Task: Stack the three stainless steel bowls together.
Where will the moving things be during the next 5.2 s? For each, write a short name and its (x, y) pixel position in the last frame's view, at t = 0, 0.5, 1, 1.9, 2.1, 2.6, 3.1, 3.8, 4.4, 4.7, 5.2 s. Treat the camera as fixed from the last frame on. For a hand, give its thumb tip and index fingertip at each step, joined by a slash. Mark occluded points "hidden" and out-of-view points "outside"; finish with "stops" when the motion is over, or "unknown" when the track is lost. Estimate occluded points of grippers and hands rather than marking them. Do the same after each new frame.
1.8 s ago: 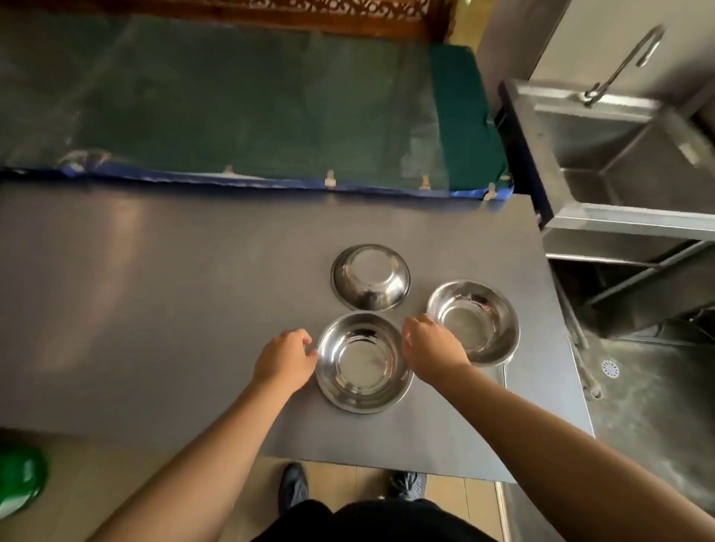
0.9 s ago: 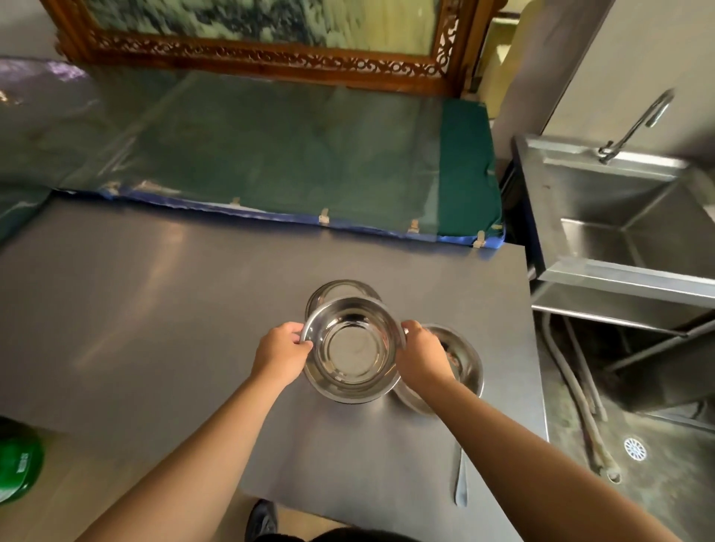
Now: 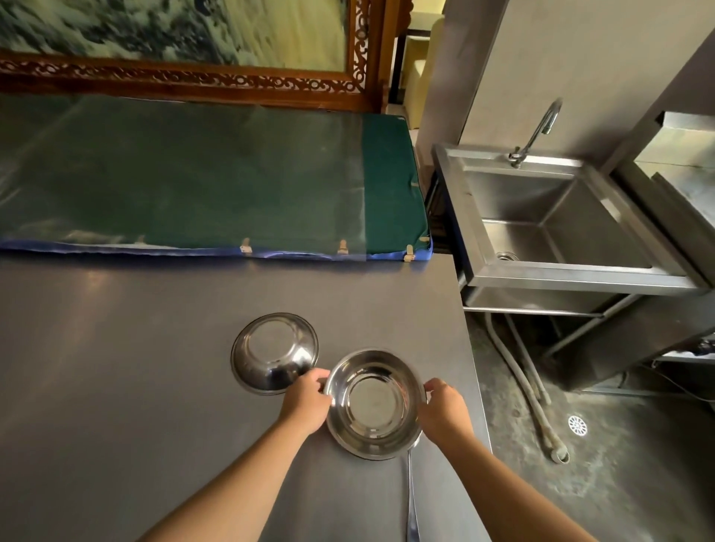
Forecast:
stainless steel bowl: (374, 402) (370, 395) (371, 374) (371, 377) (371, 377) (371, 377) (371, 377) (371, 377) (371, 377) (371, 377) hidden
stainless steel bowl: (375, 411) (369, 400) (369, 377) hidden hidden hidden hidden hidden hidden hidden hidden
stainless steel bowl: (274, 352) (274, 352) (274, 352) (270, 349) (272, 350) (263, 353) (241, 344) (277, 321) (363, 358) (370, 364) (368, 372)
left hand: (325, 400)/(331, 379) (322, 391)/(324, 368) (330, 374)/(326, 351) (246, 340)/(224, 342) (250, 340)/(226, 344) (242, 341)/(241, 351) (207, 326)/(217, 345) (236, 336)/(247, 327) (319, 358)/(321, 345) (326, 367)/(330, 353) (322, 377)/(331, 355)
right hand: (422, 398)/(422, 393) (419, 395)/(416, 382) (412, 379)/(413, 366) (280, 341)/(311, 320) (275, 345)/(306, 326) (271, 321)/(296, 337) (261, 311)/(260, 321) (301, 342)/(302, 341) (408, 372)/(410, 361) (413, 376)/(417, 369) (409, 382)/(409, 372)

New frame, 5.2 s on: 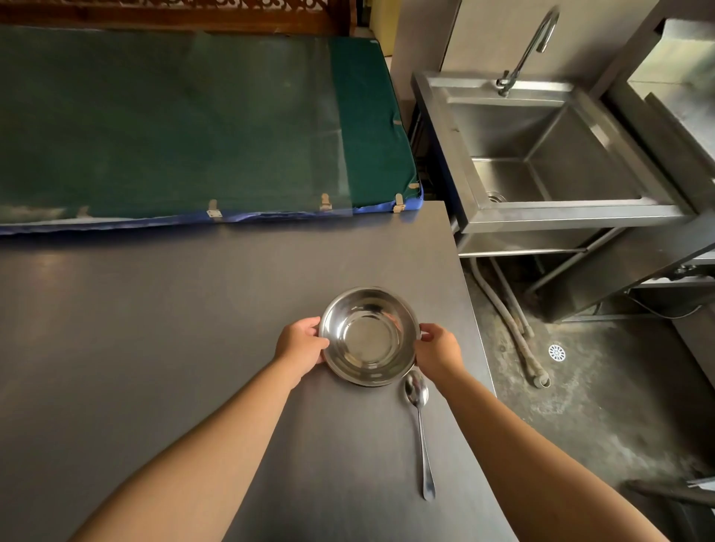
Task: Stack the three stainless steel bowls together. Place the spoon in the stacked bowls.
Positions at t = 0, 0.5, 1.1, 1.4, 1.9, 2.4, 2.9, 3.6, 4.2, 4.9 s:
stainless steel bowl: (369, 336) (346, 369) (332, 387) (332, 386) (331, 387) (330, 389) (329, 390) (329, 390) (330, 392) (332, 311)
metal spoon: (421, 430) (421, 430) (421, 430) (422, 430) (423, 429) (389, 392) (335, 394) (343, 394) (350, 401) (357, 328)
left hand: (321, 347)/(328, 323) (295, 375)/(299, 349) (283, 395)/(281, 369) (282, 401)/(277, 374) (283, 406)/(274, 379) (283, 413)/(275, 385) (283, 418)/(277, 391) (277, 400)/(270, 381) (276, 403)/(277, 385) (263, 318)/(263, 297)
right hand: (413, 342)/(411, 331) (396, 380)/(393, 367) (394, 401)/(395, 385) (418, 414)/(430, 407) (427, 430)/(423, 438) (385, 389)/(391, 393) (332, 396)/(337, 390) (344, 384)/(347, 370) (381, 391)/(377, 380) (397, 314)/(401, 300)

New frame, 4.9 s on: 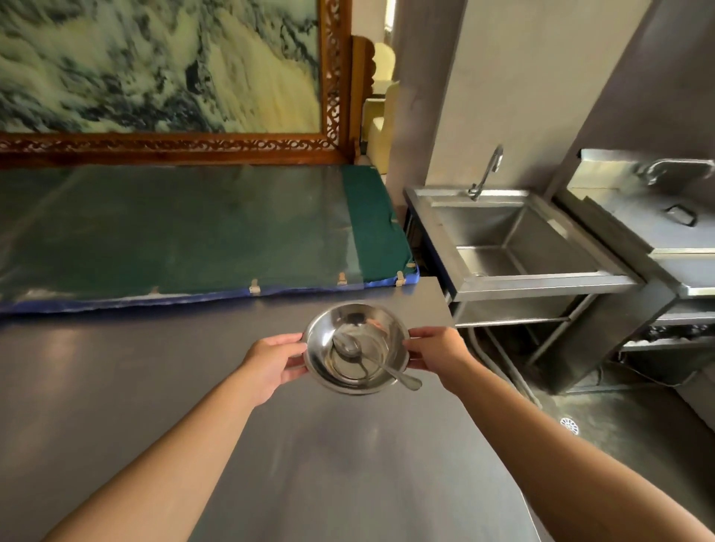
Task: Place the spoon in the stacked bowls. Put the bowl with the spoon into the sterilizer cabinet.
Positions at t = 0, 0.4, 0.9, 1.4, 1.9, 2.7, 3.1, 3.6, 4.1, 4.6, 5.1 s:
stainless steel bowl: (356, 348) (429, 288) outside hidden hidden hidden hidden hidden hidden hidden hidden
metal spoon: (375, 362) (445, 315) outside hidden hidden hidden hidden hidden hidden hidden hidden
left hand: (307, 351)/(305, 339) (367, 266)/(373, 255) outside unknown
right hand: (404, 347)/(407, 340) (496, 311)/(497, 303) outside unknown

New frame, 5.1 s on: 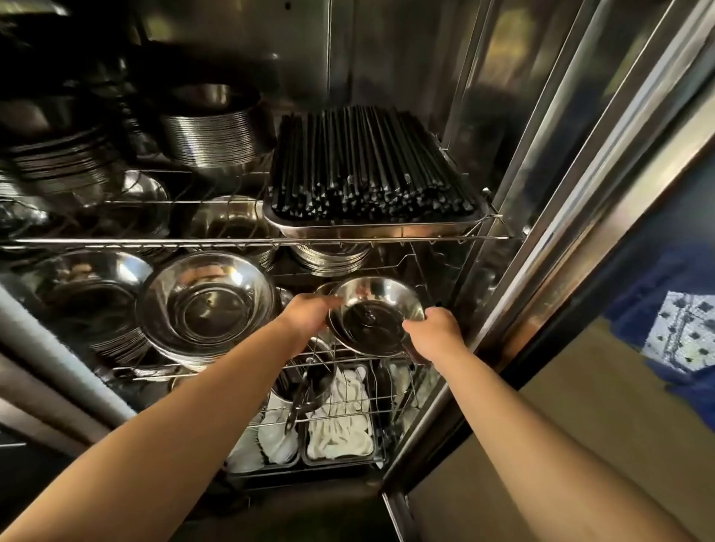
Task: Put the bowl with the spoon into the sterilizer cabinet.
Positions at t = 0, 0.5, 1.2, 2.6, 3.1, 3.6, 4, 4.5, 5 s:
metal spoon: (391, 330) (388, 320) (374, 320) (323, 390) (314, 379) (309, 381) hidden hidden hidden
left hand: (346, 301)/(342, 303) (343, 306)/(326, 298) (288, 400)/(276, 348) (277, 407)/(273, 353) (279, 409)/(273, 351) (279, 413)/(272, 351) (282, 413)/(272, 351) (302, 388)/(283, 347) (366, 360)/(334, 303)
right hand: (407, 322)/(417, 332) (394, 319)/(414, 309) (373, 328)/(386, 326) (351, 403)/(346, 409) (335, 396)/(329, 397) (319, 402)/(317, 400) (318, 421)/(311, 396) (353, 374)/(352, 356) (381, 366)/(414, 296)

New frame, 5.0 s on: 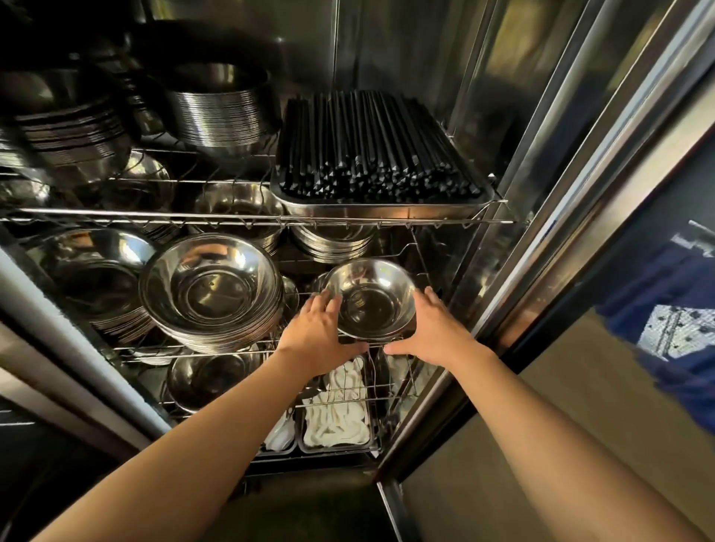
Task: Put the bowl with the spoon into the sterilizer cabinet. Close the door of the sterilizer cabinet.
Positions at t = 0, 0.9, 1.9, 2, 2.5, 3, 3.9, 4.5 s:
stainless steel bowl: (370, 298) (348, 301) (338, 303) stops
glass sterilizer cabinet door: (603, 374) (603, 374) (603, 374) (603, 374) (603, 374) (603, 374) (603, 374) outside
left hand: (368, 345)/(336, 289) (346, 346)/(313, 294) (335, 342)/(311, 302) (334, 342)/(313, 302) (323, 350)/(306, 313) (320, 390)/(315, 340) unknown
right hand: (382, 351)/(415, 284) (360, 347)/(380, 296) (343, 349)/(368, 289) (342, 349)/(364, 291) (340, 347)/(371, 299) (376, 385)/(395, 352) unknown

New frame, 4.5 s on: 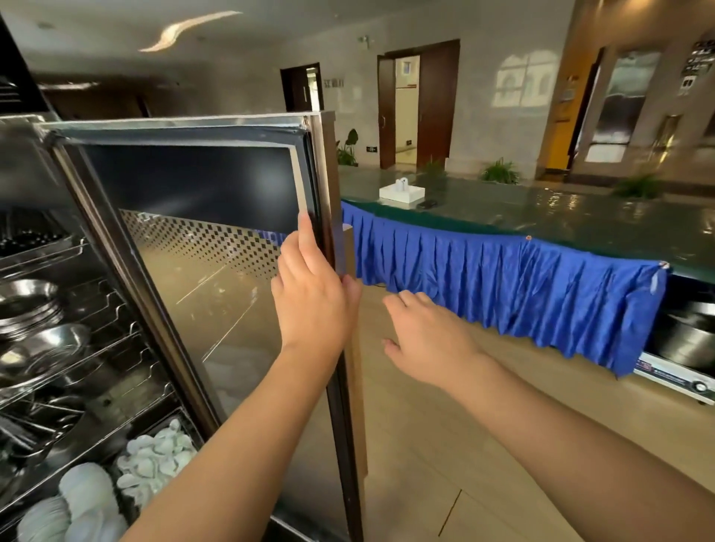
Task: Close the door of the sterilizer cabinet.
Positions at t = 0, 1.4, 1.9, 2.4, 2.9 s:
glass sterilizer cabinet door: (235, 318) (54, 409) (38, 360) (37, 326) (53, 321)
left hand: (347, 279)/(300, 218) outside outside outside outside
right hand: (384, 336)/(387, 308) outside outside outside outside

